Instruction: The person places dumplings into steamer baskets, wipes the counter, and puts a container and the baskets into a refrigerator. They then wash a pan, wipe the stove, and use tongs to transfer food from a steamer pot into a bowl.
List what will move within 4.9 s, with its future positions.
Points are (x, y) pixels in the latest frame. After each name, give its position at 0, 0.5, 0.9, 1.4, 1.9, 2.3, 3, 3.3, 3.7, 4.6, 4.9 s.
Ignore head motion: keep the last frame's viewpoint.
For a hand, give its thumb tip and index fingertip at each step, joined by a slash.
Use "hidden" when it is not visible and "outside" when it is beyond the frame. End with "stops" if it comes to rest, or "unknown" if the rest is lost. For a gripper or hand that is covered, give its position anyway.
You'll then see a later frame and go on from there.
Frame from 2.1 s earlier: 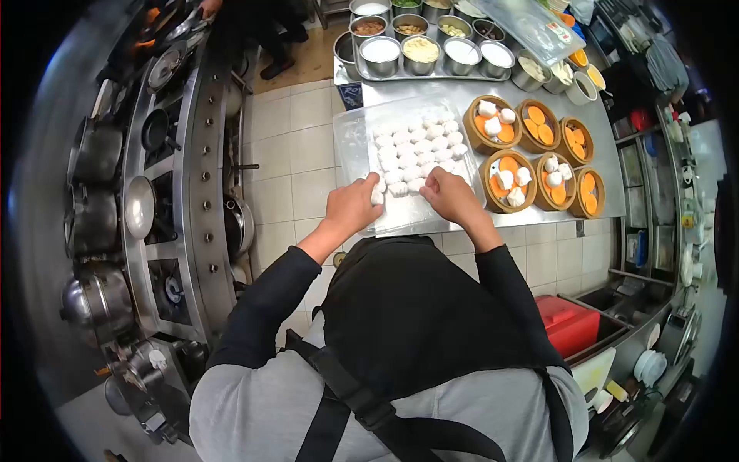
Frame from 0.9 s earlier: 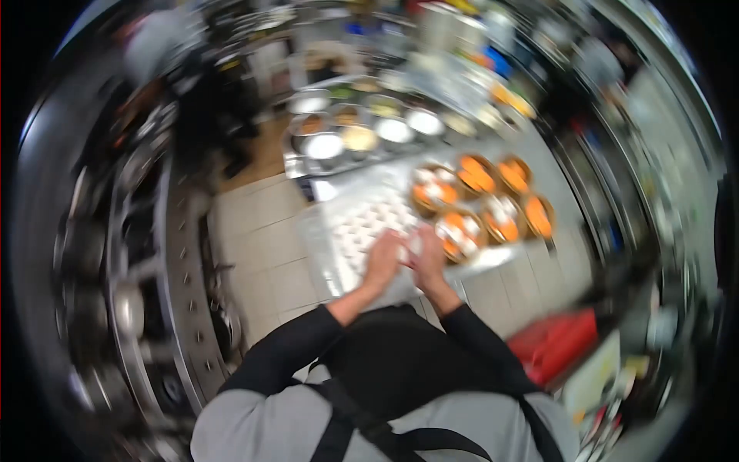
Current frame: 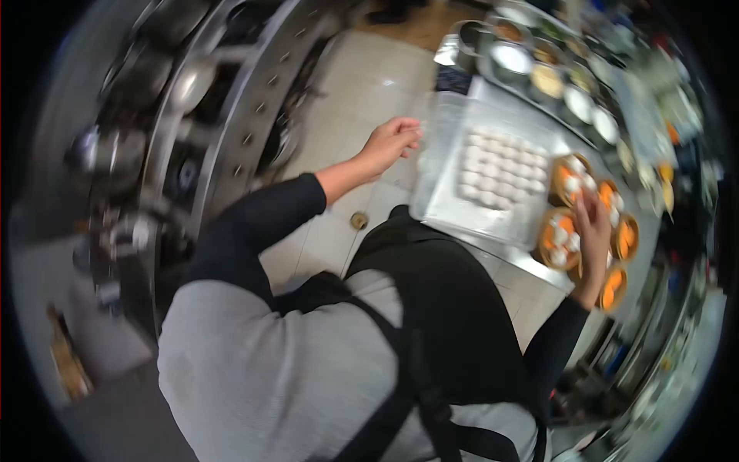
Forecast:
slab of white dumplings: (502, 170) (502, 170) (502, 170) (502, 170) (502, 170) (502, 170) (502, 170) (502, 170) (502, 170) (491, 155) (487, 162)
left hand: (407, 138)/(409, 134) (298, 327)/(302, 314) (331, 232)/(325, 206) (303, 242)/(297, 219) (331, 246)/(310, 225) (337, 249)/(323, 226) (512, 190)/(532, 162) (391, 225)/(411, 205) (478, 159)/(471, 156) (485, 159)/(488, 138) (481, 162)/(486, 147)
right hand: (582, 204)/(585, 196) (567, 236)/(571, 225) (573, 220)/(578, 204) (571, 224)/(576, 207) (566, 199)/(569, 180) (564, 200)/(568, 181) (519, 224)/(525, 216) (535, 240)/(540, 231) (526, 197)/(529, 193) (557, 143)/(537, 158) (555, 151)/(546, 168)

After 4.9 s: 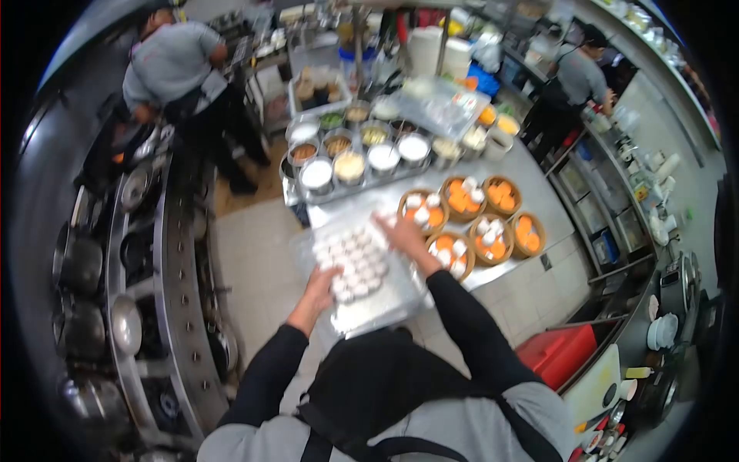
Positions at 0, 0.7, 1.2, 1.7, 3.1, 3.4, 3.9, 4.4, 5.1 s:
slab of white dumplings: (351, 262) (369, 256) (369, 256) (369, 256) (369, 256) (369, 256) (356, 259) (346, 259) (372, 257)
white dumpling: hidden hidden (395, 226) (459, 187) stops
small clump of white dumplings: hidden (354, 243) (355, 271) (356, 271) (504, 188) stops
left hand: (342, 269)/(340, 255) (363, 256)/(360, 235) (359, 250)/(365, 245) (359, 262)/(365, 257) (341, 266)/(327, 255) (344, 259)/(324, 254) (345, 261)/(342, 252) (340, 266)/(333, 254) (359, 258)/(351, 248)
right hand: (373, 219)/(385, 230) (364, 225)/(366, 233) (388, 224)/(391, 221) (487, 182)/(495, 190) (506, 181)/(502, 185) (426, 241)/(422, 244) (376, 267)/(383, 258) (374, 237)/(370, 255) (358, 270)/(371, 253)

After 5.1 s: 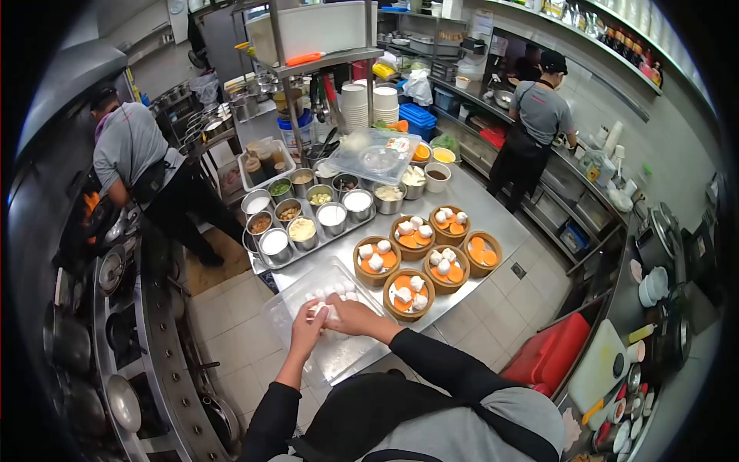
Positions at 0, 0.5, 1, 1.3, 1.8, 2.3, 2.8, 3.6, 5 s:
handful of white dumplings: (322, 308) (335, 311) (373, 303) (467, 252) (474, 244) (482, 249) stops
left hand: (323, 310)/(315, 303) (314, 300)/(321, 304) (368, 312)/(363, 290) (299, 327)/(302, 316) (295, 326)/(292, 320) (315, 328)/(307, 324) (305, 336)/(297, 325) (313, 346)/(306, 336) (336, 343)/(325, 320)
right hand: (324, 321)/(334, 304) (337, 289)/(335, 293) (380, 283)/(364, 290) (472, 238)/(465, 239) (470, 234)/(467, 235) (360, 318)/(361, 309) (480, 254)/(484, 243) (439, 215)/(442, 208) (387, 343)/(386, 337)

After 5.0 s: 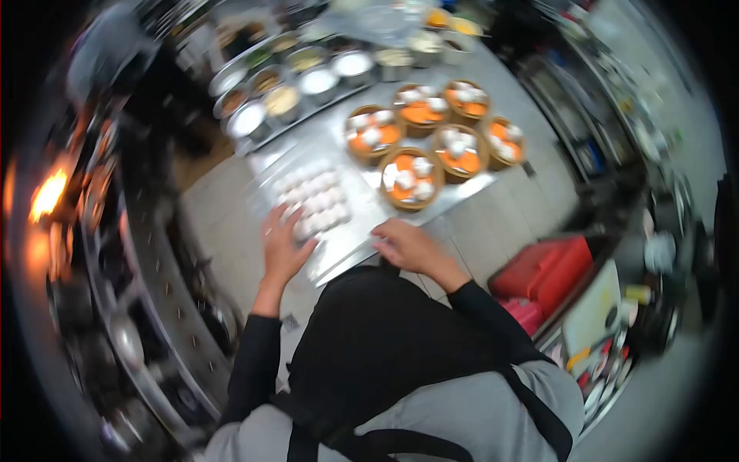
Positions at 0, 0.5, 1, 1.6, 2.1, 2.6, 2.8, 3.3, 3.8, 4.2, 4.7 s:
pink cloth: hidden (649, 227) (649, 227) (649, 227) (649, 227) (649, 227) (649, 227) (653, 231) (654, 220) (642, 280) (634, 241)
perforated metal disc: (612, 316) (612, 316) (612, 316) (614, 318) (609, 316) (601, 319) (600, 321) (626, 289) (632, 261) (623, 260) (599, 266)
left hand: (317, 241)/(304, 213) (328, 236)/(324, 205) (426, 286)/(438, 256) (538, 265)/(544, 242) (599, 205)/(602, 198) (632, 222)/(634, 220) (637, 217)/(637, 217) (653, 229)/(654, 233) (650, 221)/(653, 223) (639, 276)/(639, 283) (634, 231)/(635, 240)
right hand: (379, 245)/(378, 236) (428, 288)/(433, 282) (509, 320)/(510, 322) (611, 310)/(622, 315) (615, 307)/(619, 313) (613, 306)/(610, 325) (612, 310)/(609, 321) (634, 285)/(634, 291) (638, 261)/(637, 266) (630, 261)/(629, 265) (608, 267)/(607, 272)

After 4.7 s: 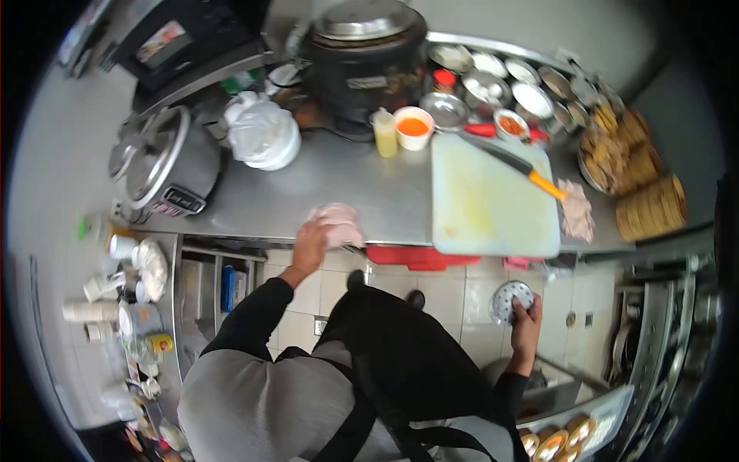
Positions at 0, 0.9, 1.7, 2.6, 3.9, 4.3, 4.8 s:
bamboo steamer basket: (517, 450) (517, 450) (517, 450) (517, 450) outside (554, 454) (558, 460)
pink cloth: (336, 225) (202, 219) (384, 185) (456, 193) hidden hidden hidden
perforated metal disc: (513, 303) (290, 103) hidden hidden hidden hidden hidden
left hand: (323, 238)/(332, 225) (210, 226)/(203, 225) (383, 194)/(391, 182) (508, 221)/(518, 211) (575, 424)/(571, 422) (575, 448)/(565, 444) (576, 454)/(567, 444)
right hand: (516, 300)/(520, 294) (309, 106)/(309, 108) (428, 267)/(428, 270) (536, 338)/(536, 338) outside outside outside

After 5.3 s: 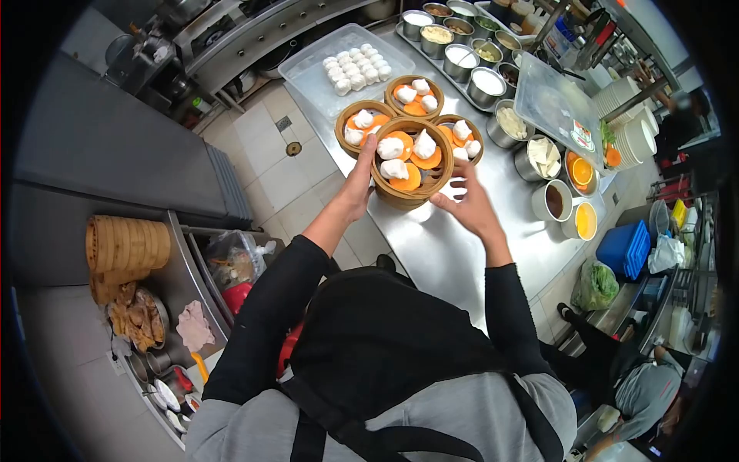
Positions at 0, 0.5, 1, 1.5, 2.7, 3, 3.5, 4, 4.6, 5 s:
bamboo steamer basket: (415, 98) (415, 98) (415, 98) (415, 98) (421, 89) (485, 47) (432, 134) (431, 131) (431, 131) hidden
bamboo steamer basket: (461, 140) (461, 140) (491, 129) (414, 163) hidden hidden hidden hidden hidden hidden
bamboo steamer basket: (412, 158) (413, 175) (413, 175) (413, 175) hidden hidden hidden hidden hidden hidden
bamboo steamer basket: (364, 126) (364, 126) (362, 131) (302, 110) (424, 152) (421, 153) (421, 153) hidden hidden hidden
clear plastic container lid: (559, 109) (559, 109) (559, 109) (559, 109) (559, 109) (559, 109) (559, 109) (566, 109) (644, 96) (328, 39)
left hand: (371, 135)/(385, 142) (359, 158)/(356, 153) (355, 163)/(341, 148) (285, 155)/(268, 129) (393, 208)/(357, 121) (319, 115)/(338, 85) (355, 103)/(391, 102) (317, 100)/(363, 88) (247, 121)/(271, 100) (143, 116)/(196, 83)
right hand: (431, 197)/(451, 159) (468, 176)/(473, 163) (494, 173)/(512, 151) (442, 219)/(453, 179) (433, 111)/(442, 99) (510, 91)/(526, 70) (477, 200)/(488, 142) (547, 123)/(539, 130) (678, 185)/(676, 162) (463, 12)/outside

